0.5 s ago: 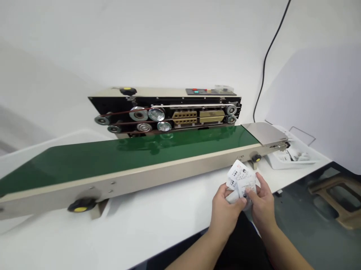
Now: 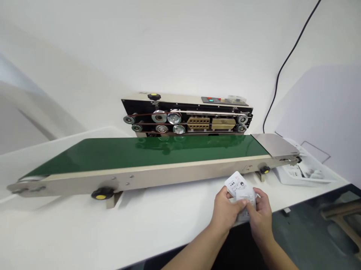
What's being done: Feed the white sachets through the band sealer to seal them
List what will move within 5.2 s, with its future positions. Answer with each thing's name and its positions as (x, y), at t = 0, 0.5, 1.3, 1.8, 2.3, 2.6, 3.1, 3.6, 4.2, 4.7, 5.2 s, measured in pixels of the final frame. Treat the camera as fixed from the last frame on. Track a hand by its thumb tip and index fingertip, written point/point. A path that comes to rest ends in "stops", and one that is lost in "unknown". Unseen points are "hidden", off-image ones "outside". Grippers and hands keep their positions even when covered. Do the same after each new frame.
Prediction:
white sachet: hidden hidden hidden hidden hidden (286, 141) (250, 123) (240, 126) (236, 126) (244, 128) (243, 127)
left hand: (247, 202)/(239, 190) (247, 199)/(243, 185) (234, 198)/(236, 189) (232, 197)/(236, 190) (230, 196)/(234, 188) (228, 199)/(235, 187) (228, 198)/(236, 188) (230, 198)/(237, 189) stops
right hand: (246, 198)/(253, 190) (247, 201)/(256, 190) (245, 189)/(247, 185) (241, 187)/(240, 186) unknown

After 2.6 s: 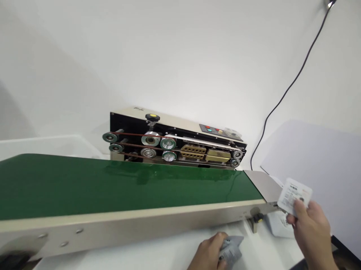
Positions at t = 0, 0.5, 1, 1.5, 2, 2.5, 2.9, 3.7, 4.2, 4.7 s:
white sachet: (294, 197) (249, 163) (238, 164) (237, 165) (243, 167) (242, 166) (238, 166) (219, 167) stops
left hand: (217, 266)/(227, 245) (219, 265)/(230, 248) (222, 267)/(231, 249) (222, 269)/(231, 251) (223, 267)/(231, 250) (222, 269)/(230, 250) (224, 269)/(231, 251) (220, 267)/(230, 248) (224, 267)/(232, 250) (224, 260)/(230, 243)
right hand: (292, 198)/(291, 204) (254, 166)/(255, 164) (245, 165)/(245, 166) (248, 170)/(250, 169) (256, 170)/(258, 168) (254, 170)/(256, 167) (249, 169)/(251, 165) (253, 194)/(257, 185) (239, 247)/(239, 251) (240, 240)/(239, 243)

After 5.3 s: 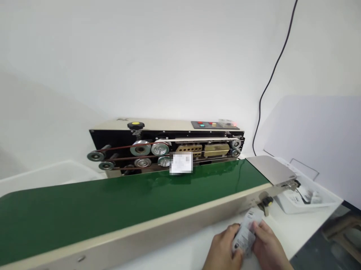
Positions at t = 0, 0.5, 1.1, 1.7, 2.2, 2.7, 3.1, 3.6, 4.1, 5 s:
white sachet: hidden (273, 163) (245, 154) (237, 154) (227, 155) stops
white sachet: hidden hidden hidden hidden hidden hidden hidden (283, 186) (266, 172) (244, 153)
left hand: (236, 255)/(242, 229) (237, 259)/(243, 237) (238, 259)/(243, 237) (237, 257)/(245, 235) (238, 260)/(247, 240) (240, 254)/(246, 242) (238, 252)/(244, 240) (237, 243)/(240, 233) (236, 244)/(241, 233) (236, 248)/(241, 233)
right hand: (252, 223)/(250, 212) (274, 163)/(274, 162) (251, 155)/(251, 154) (242, 153)/(241, 153) (254, 232)/(253, 220) (249, 242)/(254, 243) (248, 240)/(252, 244) (287, 183)/(297, 176) unknown

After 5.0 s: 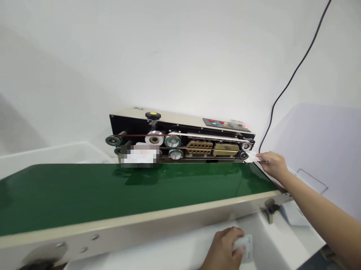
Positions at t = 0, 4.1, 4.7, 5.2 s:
white sachet: (253, 157) (127, 158) (127, 158) hidden
left hand: (238, 252)/(243, 238) (238, 263)/(239, 240) (233, 269)/(238, 239) (234, 249)/(237, 228)

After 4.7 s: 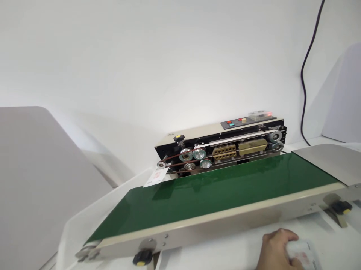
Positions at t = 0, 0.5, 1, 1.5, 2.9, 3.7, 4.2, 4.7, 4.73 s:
white sachet: (302, 254) (300, 246) (307, 249) (317, 255) (294, 143) (283, 145) (274, 148) (259, 152) (259, 152)
left hand: outside/(295, 241) (292, 252)/(290, 229) (301, 252)/(292, 228) (309, 255)/(307, 246) outside/(309, 244) outside/(312, 244) outside/(312, 244) stops

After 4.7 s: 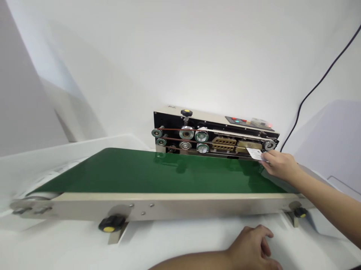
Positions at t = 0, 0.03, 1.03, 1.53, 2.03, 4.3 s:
white sachet: (256, 154) (255, 154) (229, 151) (229, 151) (229, 151) hidden
left hand: outside/(272, 237) outside/(272, 237) outside/(270, 239) (271, 259)/(270, 243) (270, 251)/(264, 239) (270, 254)/(267, 240)

